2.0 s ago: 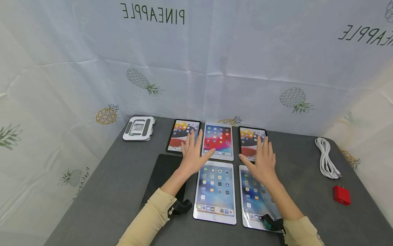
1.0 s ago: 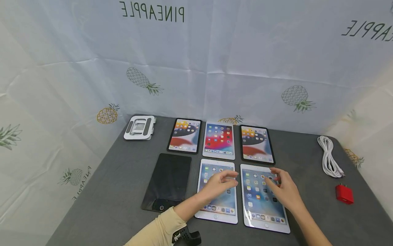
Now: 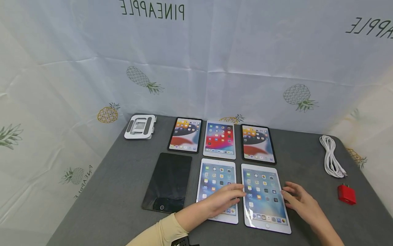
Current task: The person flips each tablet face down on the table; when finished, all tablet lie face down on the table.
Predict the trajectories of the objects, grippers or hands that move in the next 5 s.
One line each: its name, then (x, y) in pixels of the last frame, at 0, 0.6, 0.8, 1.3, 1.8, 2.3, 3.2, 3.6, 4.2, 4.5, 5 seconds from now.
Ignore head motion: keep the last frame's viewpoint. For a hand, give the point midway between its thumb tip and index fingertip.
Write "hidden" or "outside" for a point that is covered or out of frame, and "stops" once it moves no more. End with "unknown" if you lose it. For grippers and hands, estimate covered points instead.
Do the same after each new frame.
gold tablet with white bezel: (264, 197) (264, 197) (264, 197) (266, 197) (267, 195) (261, 192) (237, 189) (234, 188) (242, 195) (247, 199) (258, 194)
right hand: (286, 189) (287, 189) (287, 190) (282, 191) (283, 185) (272, 178) (243, 192) (251, 198) (264, 202) (267, 205) (278, 199)

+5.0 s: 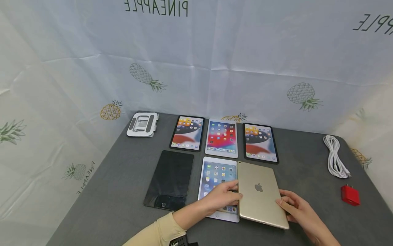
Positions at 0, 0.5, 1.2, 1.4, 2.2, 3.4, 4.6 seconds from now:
left hand: (245, 191) (246, 198) (247, 207) (248, 208) (256, 206) (222, 179) (202, 175)
right hand: (280, 198) (282, 198) (283, 201) (284, 200) (283, 201) (246, 183) (241, 179)

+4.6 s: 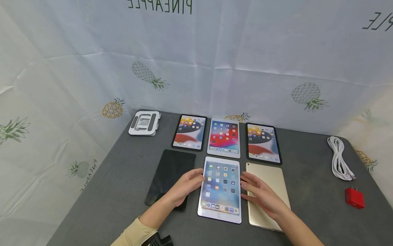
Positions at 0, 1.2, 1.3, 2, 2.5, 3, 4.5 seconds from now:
gold tablet with white bezel: (220, 189) (221, 188) (223, 188) (224, 188) (212, 185) (207, 184) (219, 187)
left hand: (204, 176) (213, 184) (215, 186) (226, 178) (215, 174) (203, 174) (204, 180)
right hand: (243, 179) (239, 180) (240, 180) (233, 176) (217, 191) (215, 197) (237, 197)

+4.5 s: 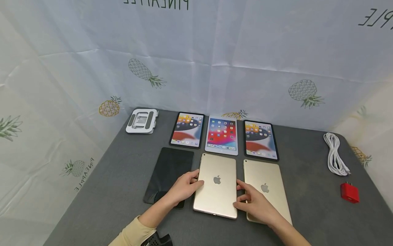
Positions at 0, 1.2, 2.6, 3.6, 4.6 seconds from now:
left hand: (202, 177) (206, 183) (204, 181) (170, 162) (157, 166)
right hand: (235, 194) (235, 193) (226, 186) (200, 175) (193, 172)

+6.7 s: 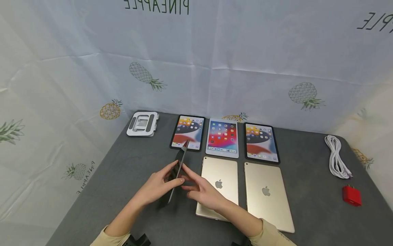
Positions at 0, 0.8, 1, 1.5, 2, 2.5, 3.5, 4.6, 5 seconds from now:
gray tablet with black bezel: (176, 174) (168, 172) (166, 172) (170, 168) (173, 173) (175, 175) (175, 177) stops
left hand: (179, 171) (167, 166) (161, 165) (156, 162) (158, 165) (157, 171) (156, 180) (155, 181) (155, 183)
right hand: (182, 179) (181, 186) (183, 187) (186, 184) (184, 193) (185, 193) (188, 194) stops

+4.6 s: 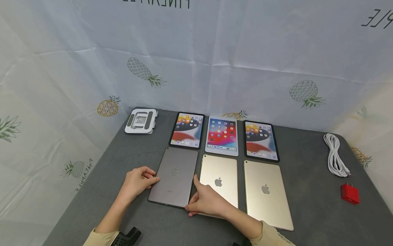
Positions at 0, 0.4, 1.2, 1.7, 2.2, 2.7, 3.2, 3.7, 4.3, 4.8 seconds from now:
left hand: (155, 180) (154, 181) (154, 181) (164, 175) (191, 178) (215, 180) (232, 182) (244, 171) (248, 158) (249, 156)
right hand: (188, 192) (188, 193) (189, 192) (198, 186) (225, 179) (255, 173) (274, 169) (286, 162) (285, 159) (281, 160)

